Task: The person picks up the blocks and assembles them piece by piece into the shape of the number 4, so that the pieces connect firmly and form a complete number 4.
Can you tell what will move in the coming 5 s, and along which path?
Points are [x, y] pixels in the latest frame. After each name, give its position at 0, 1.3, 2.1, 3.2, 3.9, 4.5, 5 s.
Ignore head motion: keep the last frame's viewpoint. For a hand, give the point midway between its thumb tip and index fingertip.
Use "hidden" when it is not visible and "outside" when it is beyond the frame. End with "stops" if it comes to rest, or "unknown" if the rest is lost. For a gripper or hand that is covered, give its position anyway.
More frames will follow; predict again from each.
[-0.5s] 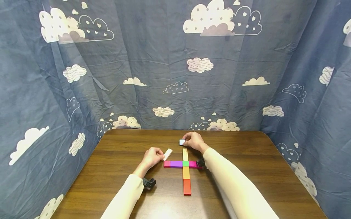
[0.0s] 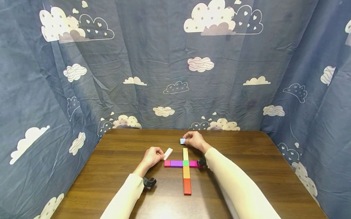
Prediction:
small light blue block: [183, 141] [175, 143] [172, 146] stops
right hand: [189, 140] [181, 140] [179, 144] stops

